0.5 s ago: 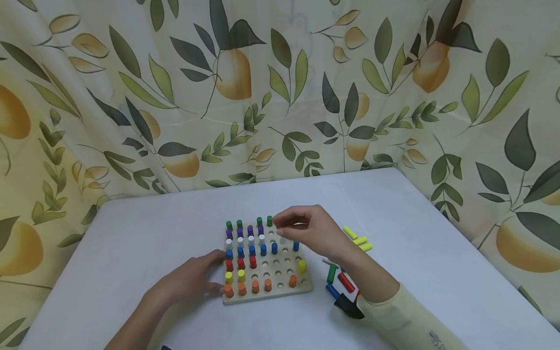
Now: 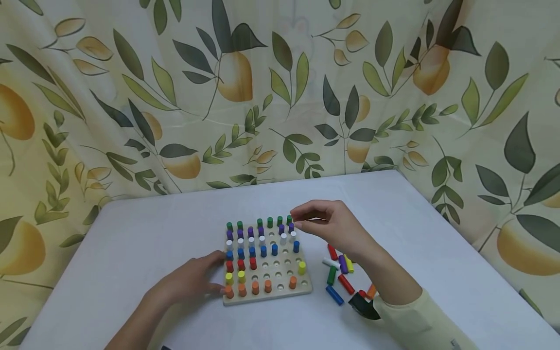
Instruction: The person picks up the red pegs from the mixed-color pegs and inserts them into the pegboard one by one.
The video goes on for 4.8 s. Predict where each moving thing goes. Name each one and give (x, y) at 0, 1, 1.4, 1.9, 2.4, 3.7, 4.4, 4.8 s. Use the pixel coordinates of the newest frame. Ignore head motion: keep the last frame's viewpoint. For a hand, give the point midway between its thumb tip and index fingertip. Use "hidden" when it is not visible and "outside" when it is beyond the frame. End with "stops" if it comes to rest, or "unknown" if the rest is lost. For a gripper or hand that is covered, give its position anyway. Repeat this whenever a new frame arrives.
right hand: (303, 219) (351, 226) (360, 232) (367, 244) (363, 263) (367, 292) (369, 285) (373, 279)

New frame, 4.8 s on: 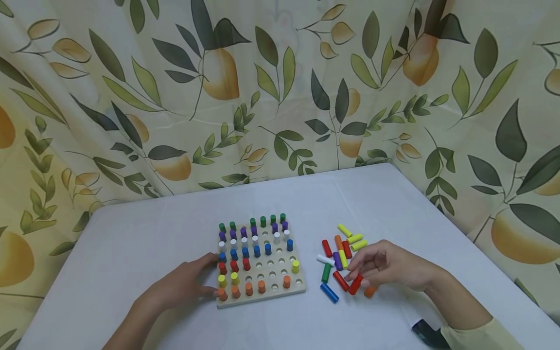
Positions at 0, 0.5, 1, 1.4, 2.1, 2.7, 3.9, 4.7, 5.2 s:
red cylindrical peg: (355, 284) (357, 265) (361, 252) (357, 243) (345, 239) (328, 242) (295, 247) (272, 253) (265, 254)
right hand: (367, 275) (364, 255) (368, 241) (363, 237) (350, 234) (334, 236) (300, 245) (278, 249) (270, 251)

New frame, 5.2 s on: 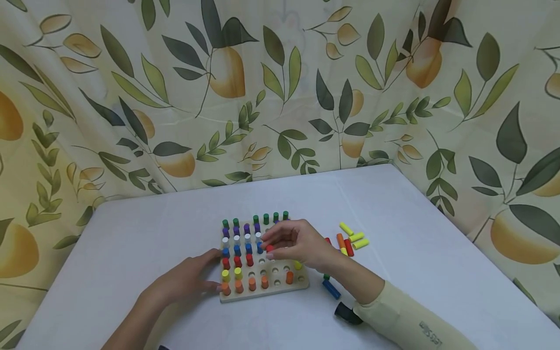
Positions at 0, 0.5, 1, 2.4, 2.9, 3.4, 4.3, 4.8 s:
red cylindrical peg: (270, 250) (266, 251) (265, 252) (262, 255) stops
right hand: (275, 247) (272, 249) (271, 250) (267, 252) (267, 253) (267, 253) (269, 243) (277, 232)

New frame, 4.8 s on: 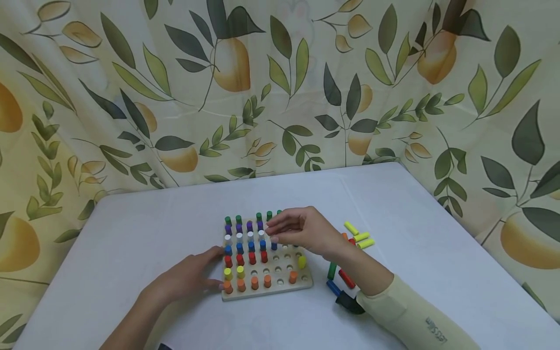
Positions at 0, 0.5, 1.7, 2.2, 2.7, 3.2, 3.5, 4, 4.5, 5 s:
red cylindrical peg: (347, 279) (347, 279) (347, 279) (347, 279) (347, 279) (347, 279) (346, 278) (347, 275) (345, 263) (347, 256)
right hand: (282, 231) (300, 226) (362, 233) (358, 251) (353, 262) (351, 267) (352, 272) (350, 274) (349, 263) (350, 254)

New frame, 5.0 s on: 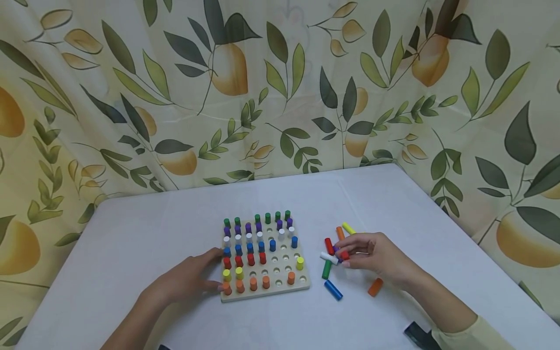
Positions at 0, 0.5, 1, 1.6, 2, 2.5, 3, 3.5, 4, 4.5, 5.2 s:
red cylindrical peg: (344, 256) (345, 252) (346, 248) (348, 240) (344, 237) (332, 236) (323, 236) (314, 235) (300, 233) (286, 235) (277, 237)
right hand: (348, 254) (349, 253) (350, 250) (353, 239) (348, 236) (337, 234) (326, 234) (320, 233) (306, 232) (291, 234) (282, 236)

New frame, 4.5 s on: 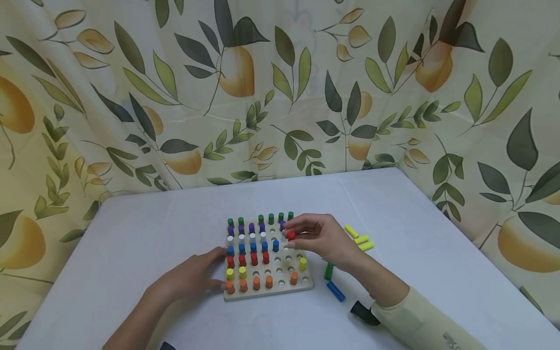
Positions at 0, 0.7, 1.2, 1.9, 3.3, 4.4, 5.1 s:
red cylindrical peg: (291, 235) (281, 237) (279, 241) (278, 252) (277, 253) stops
right hand: (296, 235) (286, 236) (285, 239) (283, 250) stops

